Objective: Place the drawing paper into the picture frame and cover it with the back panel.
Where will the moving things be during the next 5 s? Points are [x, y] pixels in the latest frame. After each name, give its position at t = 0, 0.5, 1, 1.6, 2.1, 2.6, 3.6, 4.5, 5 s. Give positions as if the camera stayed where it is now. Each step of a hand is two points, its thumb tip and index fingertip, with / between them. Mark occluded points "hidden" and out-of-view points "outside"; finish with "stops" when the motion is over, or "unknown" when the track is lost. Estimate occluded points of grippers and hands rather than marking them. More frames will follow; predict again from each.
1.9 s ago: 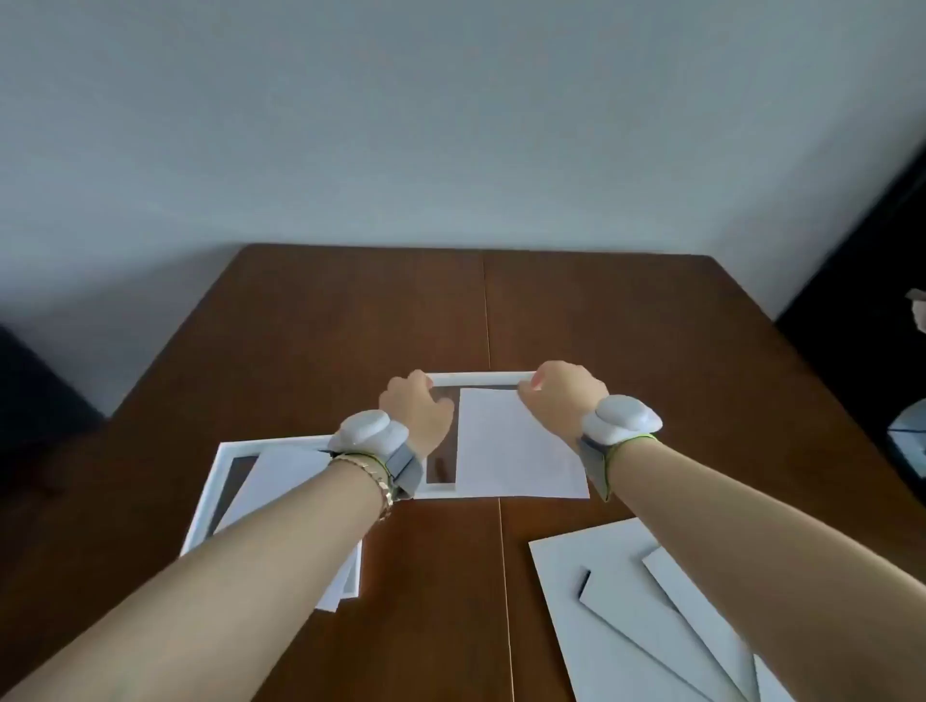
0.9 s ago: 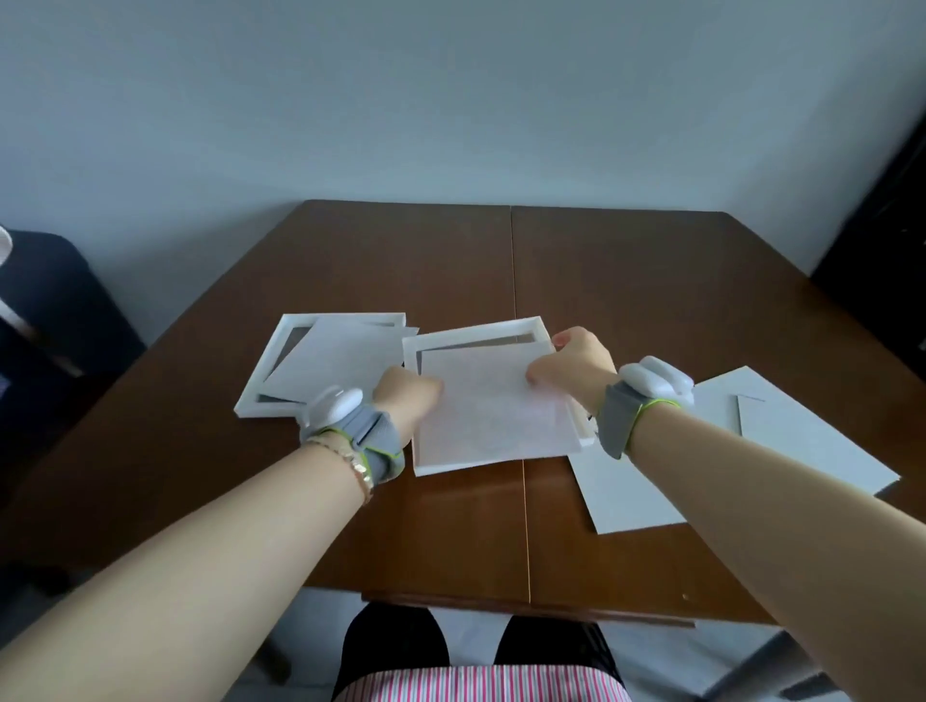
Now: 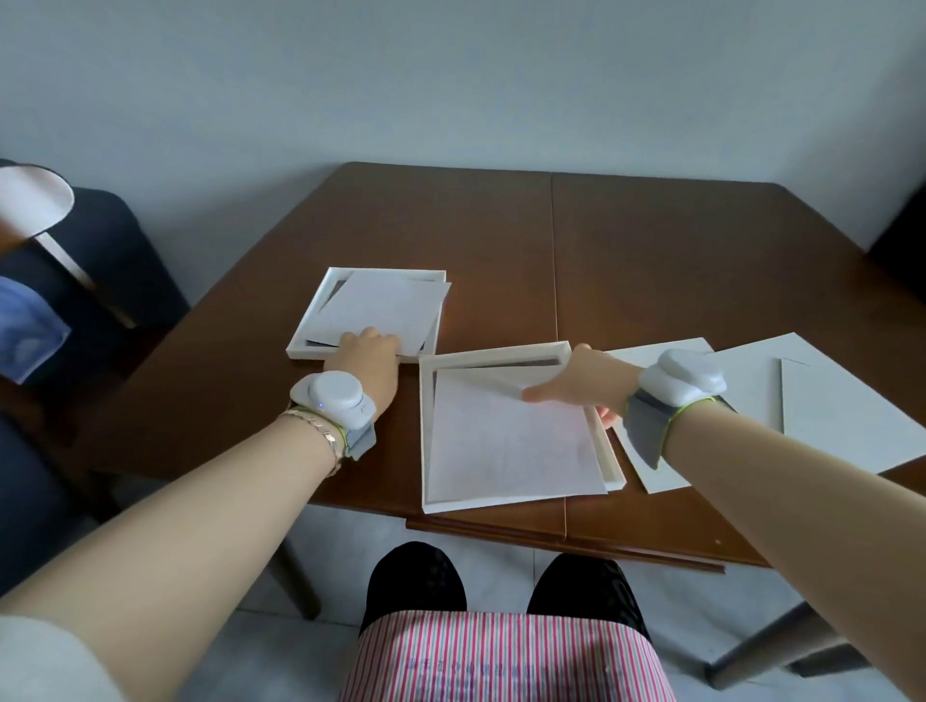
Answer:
white picture frame: [511, 423] [498, 409] [500, 407] [512, 395] [511, 395] [510, 392] [519, 396] [508, 396] [512, 393]
cartoon drawing paper with white back: [514, 431] [499, 416] [497, 411] [511, 396] [516, 393] [516, 391] [456, 419] hidden hidden
white back panel with stand: [651, 405] [651, 405] [651, 405] [651, 405] [673, 414] [679, 402] [541, 386] [498, 391] [503, 392]
white picture frame: [373, 313] [350, 300] stops
left hand: [388, 354]/[389, 359] [415, 360]/[424, 360] [415, 364]/[424, 335] [437, 351]/[449, 349] [517, 395]/[502, 354] [513, 389]/[496, 345] [464, 381]/[466, 348] [419, 372]/[431, 351] [434, 371]/[436, 346]
right hand: [516, 396]/[562, 369] [491, 390]/[524, 342] [478, 420]/[473, 367] [495, 406]/[492, 359] [628, 393]/[636, 387] [629, 388]/[651, 358] [506, 358]/[513, 338] [470, 372]/[487, 359] [474, 370]/[491, 365]

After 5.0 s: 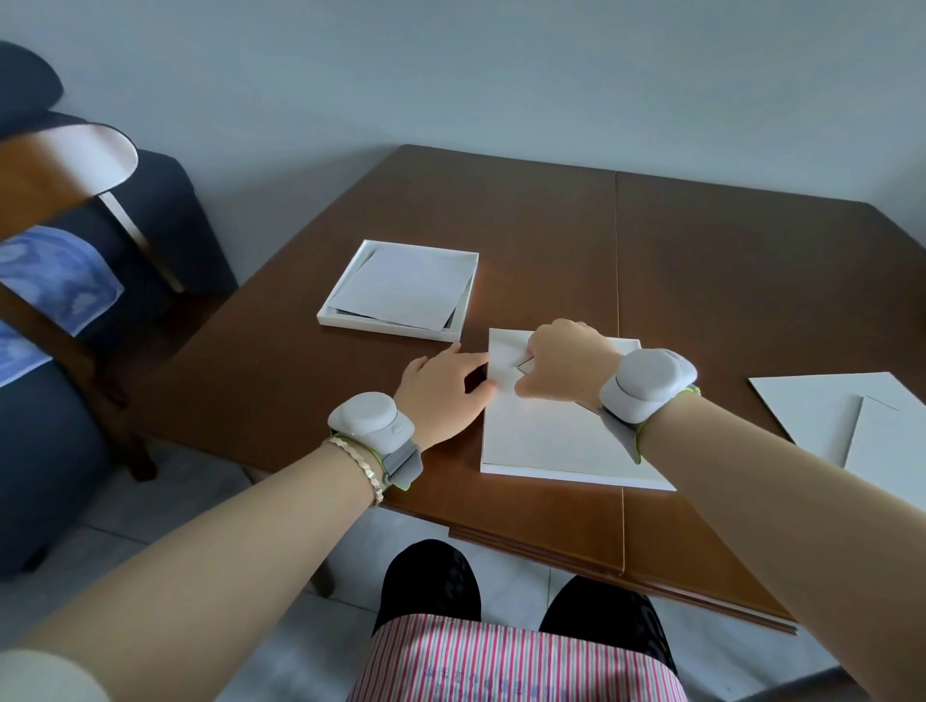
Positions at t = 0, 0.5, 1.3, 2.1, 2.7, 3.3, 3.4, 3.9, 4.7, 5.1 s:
white picture frame: [570, 407] [569, 405] [572, 406] [574, 403] [571, 379] [567, 359] [567, 358] [538, 353] [529, 345] [563, 366]
white back panel with stand: [569, 407] [568, 404] [575, 406] [581, 403] [579, 377] [578, 359] [577, 357] [548, 353] [540, 345] [573, 365]
left hand: [491, 374]/[492, 347] [501, 403]/[502, 367] [524, 436]/[522, 377] [520, 434]/[516, 376] [521, 408]/[496, 335] [520, 310]/[501, 345] [522, 311]/[504, 345] [495, 304]/[484, 337] [484, 298]/[476, 335] [516, 312]/[506, 347]
right hand: [532, 378]/[553, 374] [484, 380]/[484, 339] [519, 448]/[508, 380] [623, 376]/[642, 401] [642, 353]/[629, 344] [650, 319]/[639, 320] [647, 315]/[636, 318] [617, 384]/[606, 378] [611, 414]/[593, 362] [571, 371]/[622, 338]

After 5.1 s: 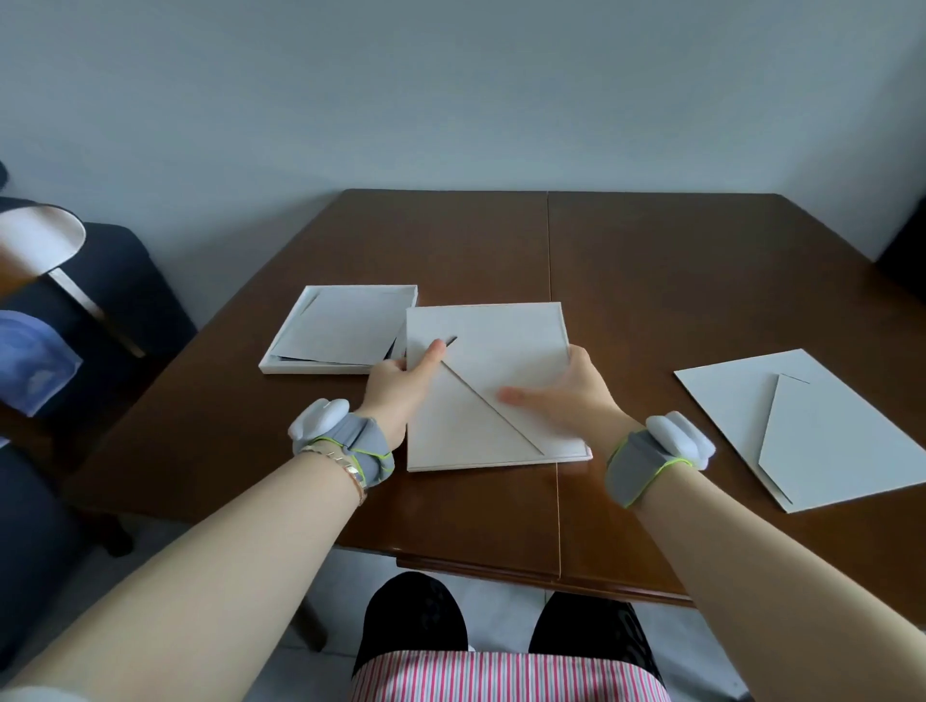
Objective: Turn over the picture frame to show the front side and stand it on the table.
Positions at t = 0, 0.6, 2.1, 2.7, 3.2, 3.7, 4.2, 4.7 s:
white picture frame: [492, 384] [516, 374] [544, 383] [551, 383] [539, 379] [523, 356] [495, 345] [472, 362]
white back panel with stand: [492, 382] [516, 372] [544, 383] [551, 383] [539, 379] [523, 356] [495, 345] [472, 362]
left hand: [440, 338]/[435, 372] [452, 376]/[455, 389] [476, 353]/[488, 336] [484, 347]/[491, 335] [471, 321]/[482, 310] [486, 267]/[482, 268] [448, 261]/[452, 265] [499, 269]/[476, 283]
right hand: [496, 387]/[547, 349] [522, 373]/[571, 342] [448, 301]/[448, 298] [458, 290]/[452, 295] [472, 278]/[481, 295] [486, 263]/[485, 280] [546, 262]/[549, 240] [528, 276]/[533, 260]

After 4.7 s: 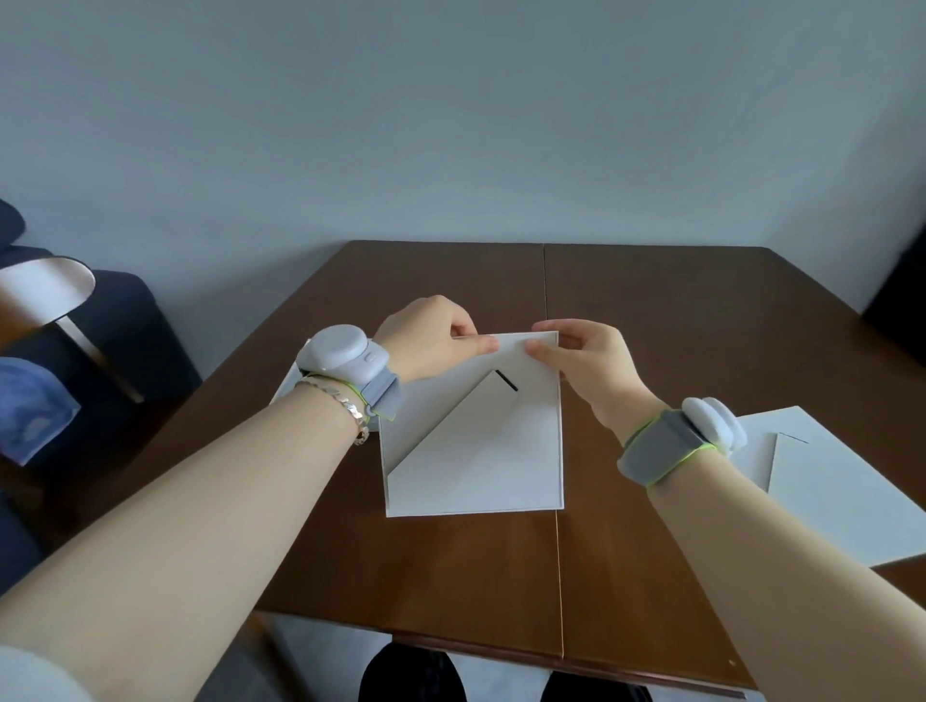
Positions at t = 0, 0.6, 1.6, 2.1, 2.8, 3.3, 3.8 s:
white picture frame: [472, 426] [454, 426] [461, 391] [476, 343] [511, 393] [508, 374] [533, 330]
cartoon drawing paper with white back: hidden hidden hidden hidden [514, 389] [509, 372] [531, 329]
white back panel with stand: [472, 426] [454, 426] [461, 390] [464, 333] [440, 436] hidden hidden
left hand: [498, 335]/[475, 347] [465, 329]/[441, 353] [392, 351]/[391, 397] [480, 345]/[452, 317] [472, 383]/[484, 388] [444, 331]/[463, 349] [457, 278]/[477, 309]
right hand: [525, 341]/[530, 324] [518, 381]/[511, 371] [520, 406]/[514, 394] [506, 360]/[505, 337] [542, 353]/[529, 391] [566, 339]/[571, 371] [590, 319]/[584, 342]

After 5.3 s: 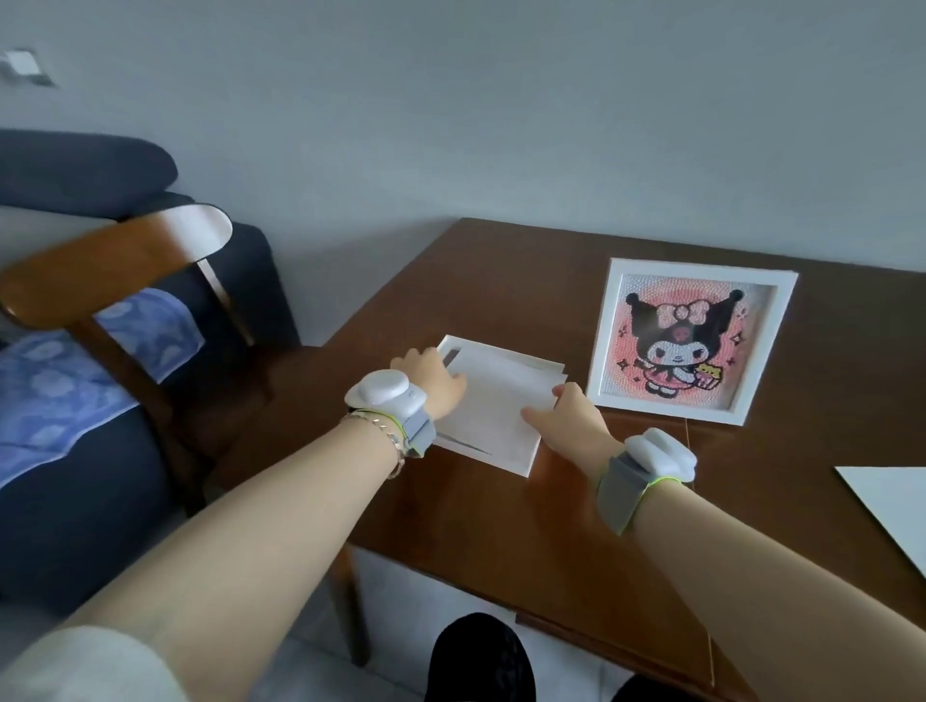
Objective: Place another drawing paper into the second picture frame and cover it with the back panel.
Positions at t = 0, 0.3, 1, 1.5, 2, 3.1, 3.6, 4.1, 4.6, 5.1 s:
white picture frame: [486, 404] [495, 433] [616, 501] [623, 500] [624, 499] [611, 498] [609, 496] [610, 492] [677, 502] [690, 509]
white drawing paper: [492, 402] [501, 432] [624, 497] [665, 449] [682, 452] [605, 490] [600, 488] [609, 486] [681, 496] [697, 507]
left hand: [456, 372]/[434, 368] [445, 390]/[426, 412] [534, 447]/[525, 464] [571, 438]/[540, 411] [599, 528]/[575, 433] [538, 517]/[551, 422] [536, 506]/[550, 431] [557, 509]/[552, 440] [626, 507]/[629, 437] [642, 528]/[638, 438]
right hand: [527, 405]/[554, 383] [546, 404]/[574, 393] [637, 468]/[680, 472] [726, 396]/[732, 390] [734, 401]/[740, 397] [657, 431]/[664, 425] [657, 442]/[661, 434] [650, 460]/[653, 439] [658, 492]/[682, 442] [721, 455]/[755, 431]

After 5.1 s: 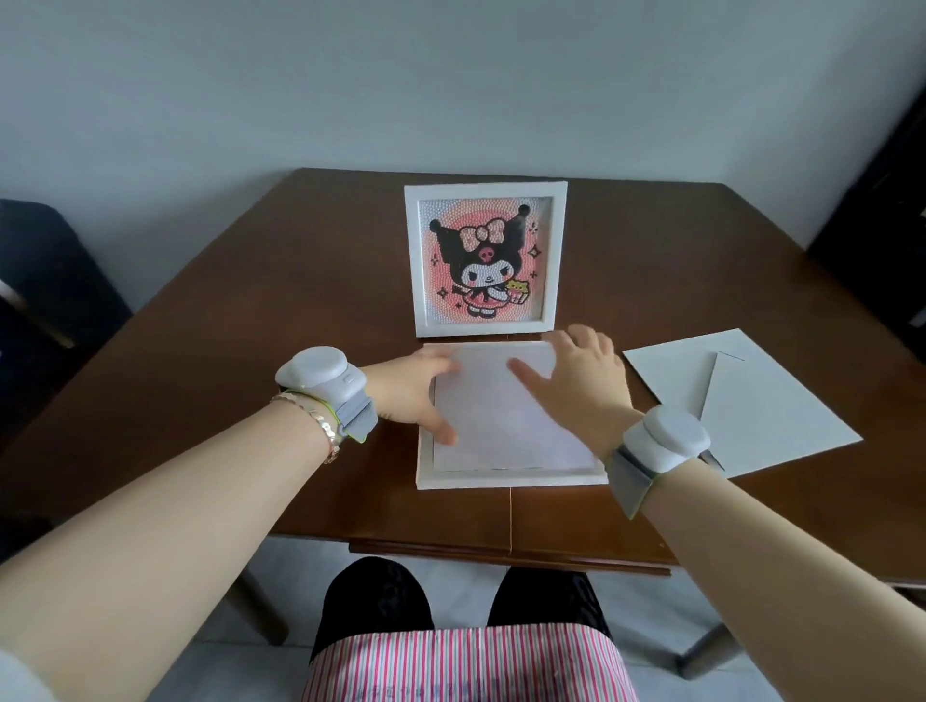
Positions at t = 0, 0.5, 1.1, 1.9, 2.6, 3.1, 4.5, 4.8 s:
white picture frame: [509, 411] [560, 413] [559, 422] [557, 428] [546, 436] [540, 419] [523, 399] [527, 389]
white drawing paper: [506, 407] [567, 412] [567, 412] [490, 455] hidden hidden hidden hidden
white back panel with stand: [738, 397] [732, 401] [717, 305] [575, 408] [548, 428] [539, 410] [522, 392] [526, 384]
left hand: [462, 436]/[462, 358] [521, 431]/[525, 353] [510, 437]/[524, 368] [497, 454]/[496, 355] [494, 455]/[481, 362] [512, 443]/[492, 379] [509, 456]/[472, 371] [507, 413]/[436, 344]
right hand: [519, 357]/[554, 332] [706, 430]/[721, 386] [711, 298]/[704, 297] [565, 391]/[565, 395] [529, 404]/[520, 395] [560, 390]/[578, 362] [579, 377]/[606, 373] [587, 363]/[578, 366]

